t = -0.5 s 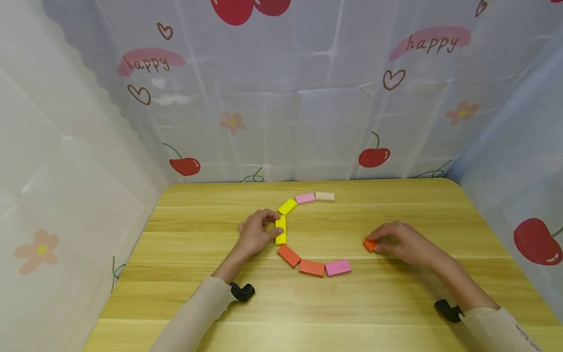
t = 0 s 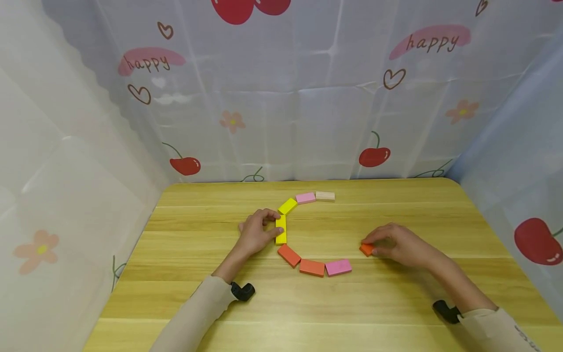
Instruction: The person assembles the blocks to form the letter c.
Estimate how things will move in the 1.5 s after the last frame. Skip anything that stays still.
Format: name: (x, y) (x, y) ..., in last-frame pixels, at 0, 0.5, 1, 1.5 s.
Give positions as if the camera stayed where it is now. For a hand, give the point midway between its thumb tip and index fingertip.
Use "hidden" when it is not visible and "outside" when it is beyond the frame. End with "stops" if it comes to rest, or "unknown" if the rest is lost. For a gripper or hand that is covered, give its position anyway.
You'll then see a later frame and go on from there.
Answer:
orange rectangular block: (367, 249) (363, 251) (360, 254) (356, 255)
right hand: (369, 249) (366, 250) (362, 253) (359, 255)

